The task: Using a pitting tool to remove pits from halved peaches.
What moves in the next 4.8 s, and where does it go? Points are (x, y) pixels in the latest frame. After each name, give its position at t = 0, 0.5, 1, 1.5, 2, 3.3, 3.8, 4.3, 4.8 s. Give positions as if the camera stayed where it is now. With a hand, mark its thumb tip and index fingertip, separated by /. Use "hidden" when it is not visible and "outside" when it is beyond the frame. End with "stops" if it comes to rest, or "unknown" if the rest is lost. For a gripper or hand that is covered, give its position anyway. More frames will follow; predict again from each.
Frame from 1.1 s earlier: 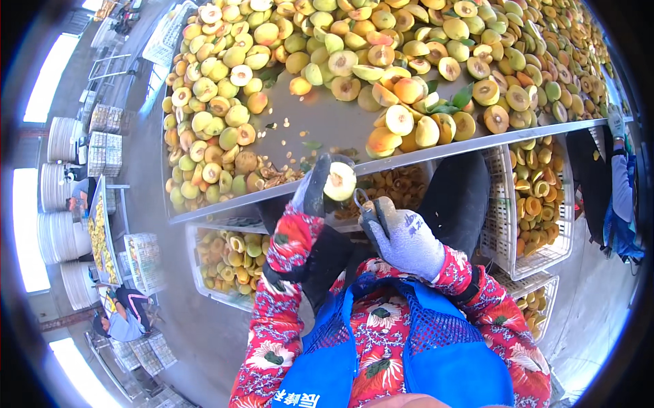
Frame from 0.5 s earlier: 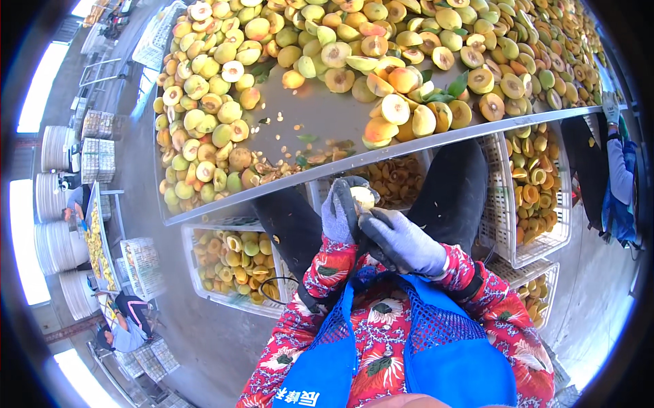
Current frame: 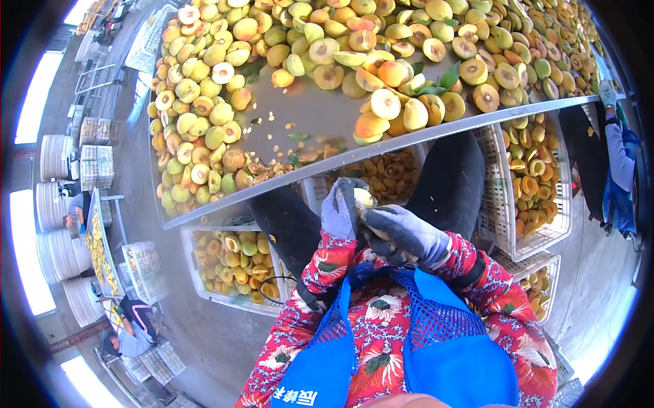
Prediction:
pitting tool with metal loop: (374, 226) (387, 212) (386, 190) (369, 194) (360, 202) (375, 217) (393, 202) (363, 201) (362, 211)
pale peach half: (363, 198) (270, 225) hidden hidden hidden hidden hidden hidden hidden
orange peach half: (371, 124) (371, 124) (371, 124) (328, 168) (340, 189) hidden hidden hidden hidden
yellow peach half: (385, 104) (385, 104) (385, 104) (385, 104) (385, 104) (385, 104) (376, 112) (343, 183) (347, 192)
left hand: (351, 181)/(365, 188) (264, 214)/(254, 208) (376, 125)/(353, 109) (297, 156)/(321, 151) (325, 181)/(338, 175) (244, 233)/(242, 232) (369, 121)/(358, 104) (326, 166)/(352, 172) (344, 185)/(344, 178)
right hand: (368, 212)/(371, 239) (384, 191)/(376, 217) (385, 196)/(385, 184) (371, 207)/(382, 198) (356, 220)/(357, 206) (372, 199)/(370, 224) (388, 204)/(389, 214) (363, 213)/(378, 201) (358, 227)/(371, 217)

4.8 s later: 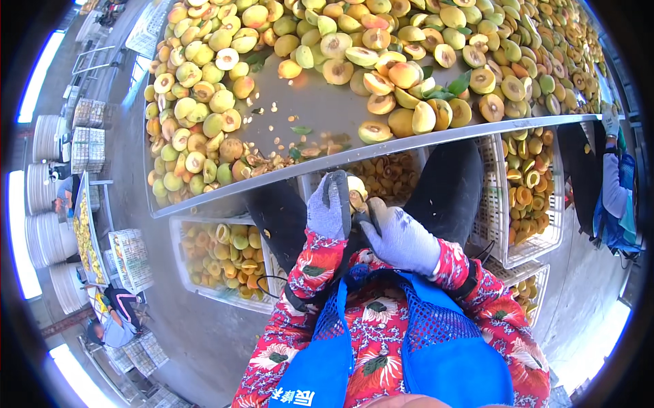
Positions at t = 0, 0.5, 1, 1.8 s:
pitting tool with metal loop: (364, 211) (382, 218) (388, 211) (371, 201)
yellow peach half: (355, 191) (306, 198) hidden hidden
yellow peach half: (374, 132) (374, 132) (374, 132) (356, 185)
left hand: (347, 184)/(345, 176) (290, 192)/(292, 188) (360, 129)/(333, 126) (343, 179)/(342, 164)
right hand: (359, 227)/(372, 217) (384, 195)/(381, 221) (388, 210)/(384, 226) (367, 215)/(381, 204)

